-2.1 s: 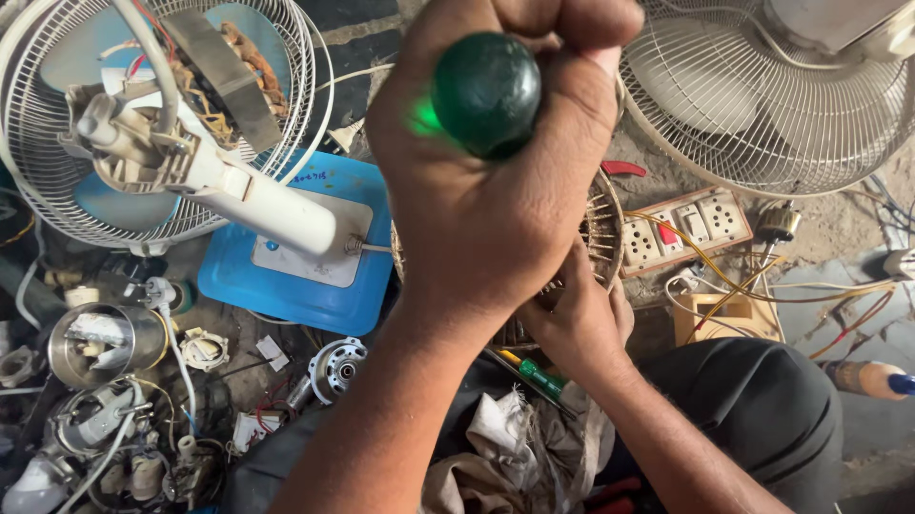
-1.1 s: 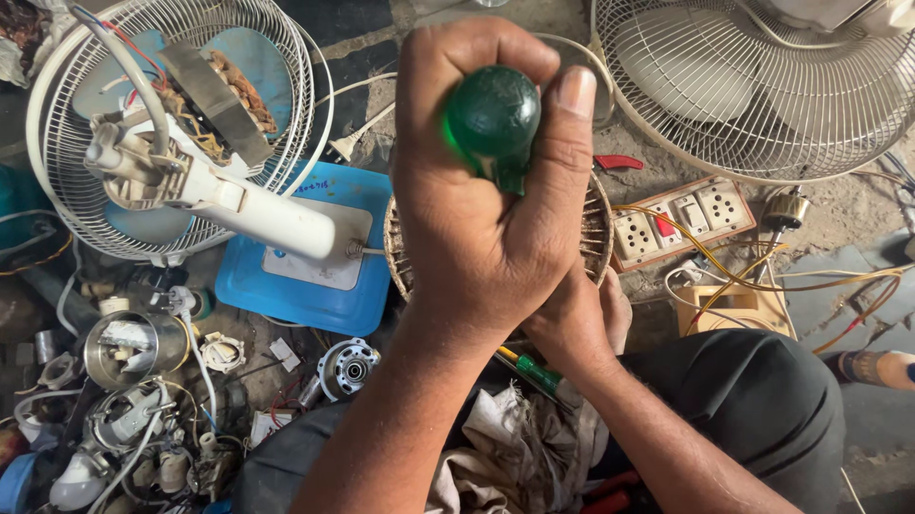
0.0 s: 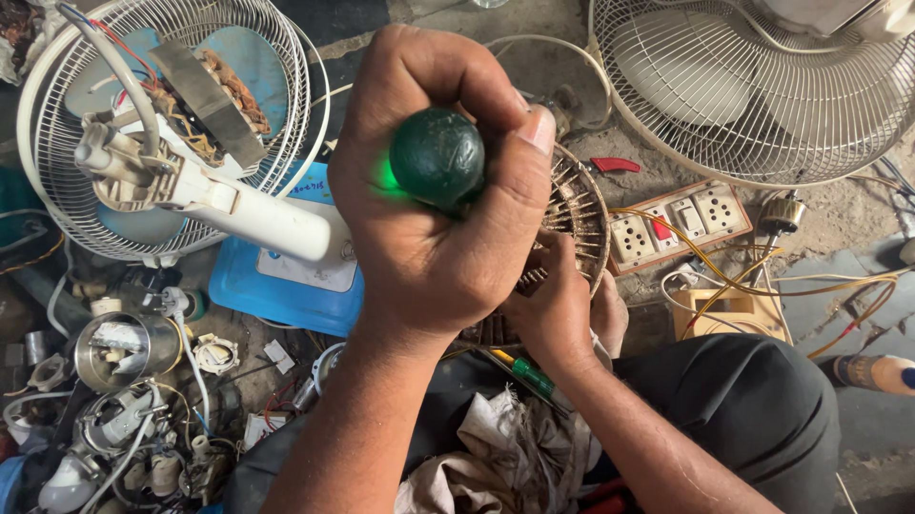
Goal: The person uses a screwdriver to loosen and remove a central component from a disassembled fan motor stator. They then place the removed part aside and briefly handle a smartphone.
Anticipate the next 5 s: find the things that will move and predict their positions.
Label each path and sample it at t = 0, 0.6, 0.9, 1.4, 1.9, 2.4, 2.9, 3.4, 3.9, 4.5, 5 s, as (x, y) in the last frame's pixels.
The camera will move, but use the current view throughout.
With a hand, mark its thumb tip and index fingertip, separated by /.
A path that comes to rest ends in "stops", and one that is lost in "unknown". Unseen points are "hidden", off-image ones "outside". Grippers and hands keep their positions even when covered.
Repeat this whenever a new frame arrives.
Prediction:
large green-handled screwdriver: (437, 158) (448, 170) (478, 165) (514, 105) (532, 72) (504, 41) (516, 38) (540, 41) (540, 45) (513, 38) (436, 37)
steel rod: (523, 383) (523, 383) (523, 383) (523, 383) (523, 383) (505, 363) (494, 351) (614, 368) (666, 153) (647, 185) (566, 215)
left hand: (531, 123)/(502, 140) (537, 136)/(509, 157) (555, 144)/(545, 146) (594, 81)/(586, 90) (594, 56)/(590, 67) (571, 23)/(570, 23) (586, 25)/(583, 29) (596, 29)/(597, 33) (602, 37)/(596, 38) (571, 25)/(563, 36) (518, 28)/(507, 35)
right hand: (493, 283)/(536, 236) (495, 283)/(540, 236) (503, 283)/(545, 234) (532, 323)/(553, 294) (516, 396)/(508, 365) (539, 375)/(521, 336) (514, 378)/(520, 354) (625, 347)/(618, 346) (622, 156)/(634, 151) (626, 175)/(628, 181) (619, 184)/(610, 192)

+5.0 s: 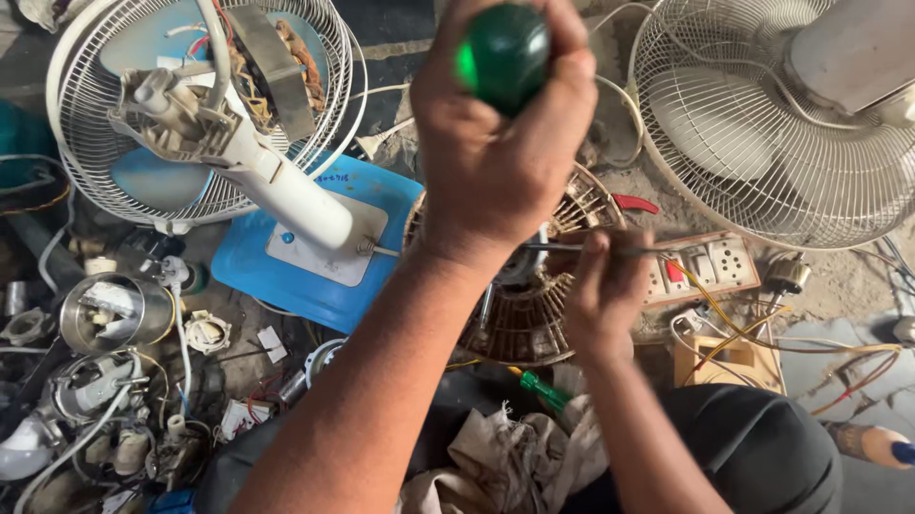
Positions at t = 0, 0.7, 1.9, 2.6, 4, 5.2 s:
large green-handled screwdriver: (505, 57) (488, 125) (474, 251) (482, 250) (561, 158) (552, 118)
steel rod: (608, 250) hidden hidden hidden (809, 159) (671, 257)
left hand: (586, 62)/(577, 67) (557, 115)/(554, 126) (566, 225)/(555, 229) (572, 223)/(568, 225) (626, 163)/(621, 170) (623, 125)/(624, 122)
right hand: (638, 227)/(627, 233) (539, 220)/(554, 208) (539, 232)/(554, 221) (534, 237)/(551, 224) (698, 175)/(682, 172) (664, 228)/(642, 228)

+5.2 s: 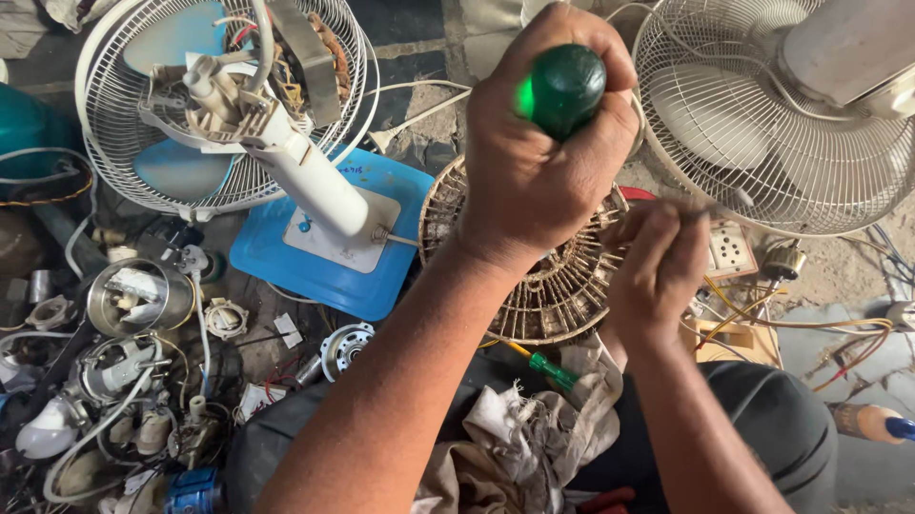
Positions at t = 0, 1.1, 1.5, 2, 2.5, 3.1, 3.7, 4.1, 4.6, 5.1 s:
large green-handled screwdriver: (562, 91) (622, 157) (624, 160) (596, 140) (628, 121) (629, 113) (645, 109) (638, 114) (595, 110) (633, 95)
steel rod: (672, 217) hidden hidden (647, 216) (650, 296) (645, 275) (648, 280) (644, 282) (627, 255) (634, 240)
left hand: (627, 97)/(628, 92) (667, 169)/(663, 167) (665, 176)/(668, 168) (657, 149)/(656, 145) (669, 136)/(668, 134) (676, 125)/(672, 123) (689, 123)/(690, 100) (684, 127)/(677, 125) (651, 126)/(646, 130) (671, 110)/(670, 110)
right hand: (665, 209)/(644, 211) (562, 149)/(559, 134) (566, 144)/(557, 136) (662, 161)/(639, 169) (637, 279)/(639, 273) (624, 260)/(626, 263) (622, 262)/(627, 264) (612, 262)/(619, 267) (606, 240)/(609, 246) (619, 232)/(621, 235)

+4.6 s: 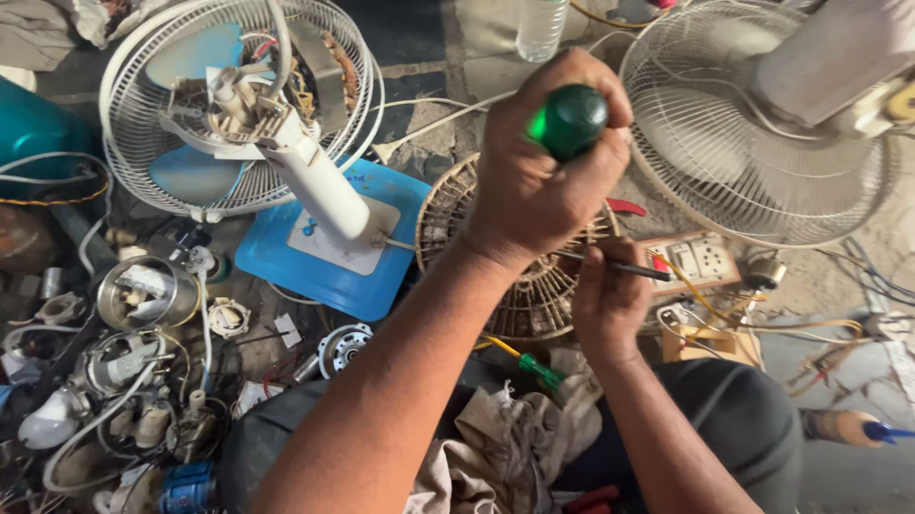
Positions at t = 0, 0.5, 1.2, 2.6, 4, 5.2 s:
large green-handled screwdriver: (569, 121) (603, 109) (475, 117) (532, 104) (548, 101) (578, 108)
steel rod: (612, 264) (618, 250) (620, 270) (644, 276) (639, 279) (640, 268)
left hand: (619, 136)/(613, 139) (637, 123)/(635, 122) (539, 116)/(532, 116) (585, 103)/(581, 111) (597, 101)/(595, 100) (619, 119)/(619, 113)
right hand: (591, 250)/(594, 255) (604, 242)/(606, 245) (641, 229)/(615, 251) (624, 238)/(621, 235) (631, 236)/(623, 233) (682, 243)/(638, 238)

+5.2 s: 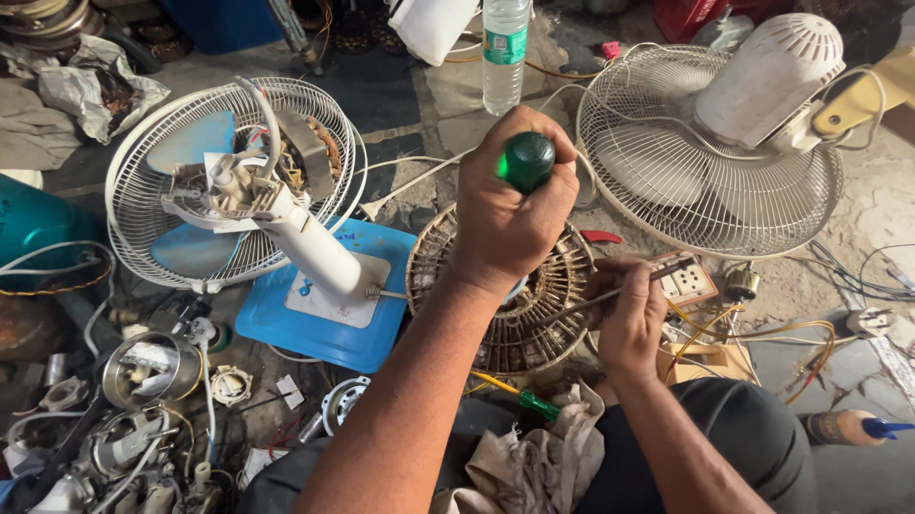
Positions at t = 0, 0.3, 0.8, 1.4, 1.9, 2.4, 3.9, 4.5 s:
large green-handled screwdriver: (526, 161) (511, 154) (503, 155) (516, 154) (482, 165) (503, 170) (508, 194) (534, 236)
steel rod: (615, 294) (588, 282) (580, 289) (588, 279) (570, 264) (615, 244) hidden hidden
left hand: (563, 167)/(561, 163) (551, 158)/(550, 156) (546, 157)/(542, 161) (554, 160)/(550, 164) (521, 164)/(519, 168) (540, 170)/(540, 173) (548, 196)/(545, 195) (571, 224)/(566, 224)
right hand: (648, 266)/(609, 266) (591, 269)/(583, 268) (580, 275)/(576, 280) (588, 261)/(577, 263) (560, 254)/(555, 262) (624, 219)/(602, 219) (476, 239)/(476, 224) (492, 224)/(489, 216)

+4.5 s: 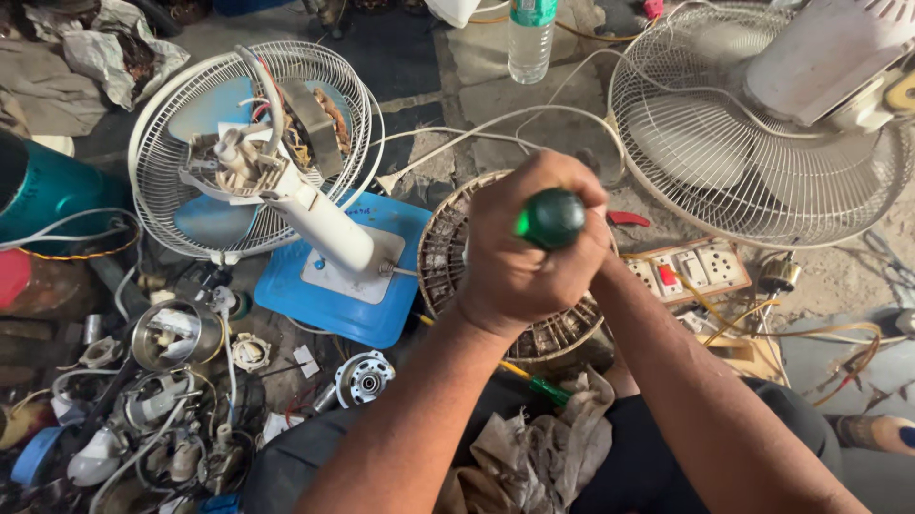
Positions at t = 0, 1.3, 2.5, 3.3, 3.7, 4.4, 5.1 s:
large green-handled screwdriver: (552, 218) (562, 201) (595, 194) (628, 233) (639, 231) (661, 178) (651, 217)
steel rod: hidden (622, 247) (593, 358) stops
left hand: (594, 206)/(589, 206) (606, 194)/(601, 195) (520, 248)/(505, 194) (505, 274)/(505, 217) (503, 274)/(504, 217) (509, 269)/(507, 211) (504, 273)/(505, 223)
right hand: (511, 200)/(509, 191) (630, 182)/(614, 211) (609, 127)/(571, 144) (763, 166)/(721, 211) (789, 187)/(746, 220) (797, 85)/(751, 140) (805, 139)/(754, 201)

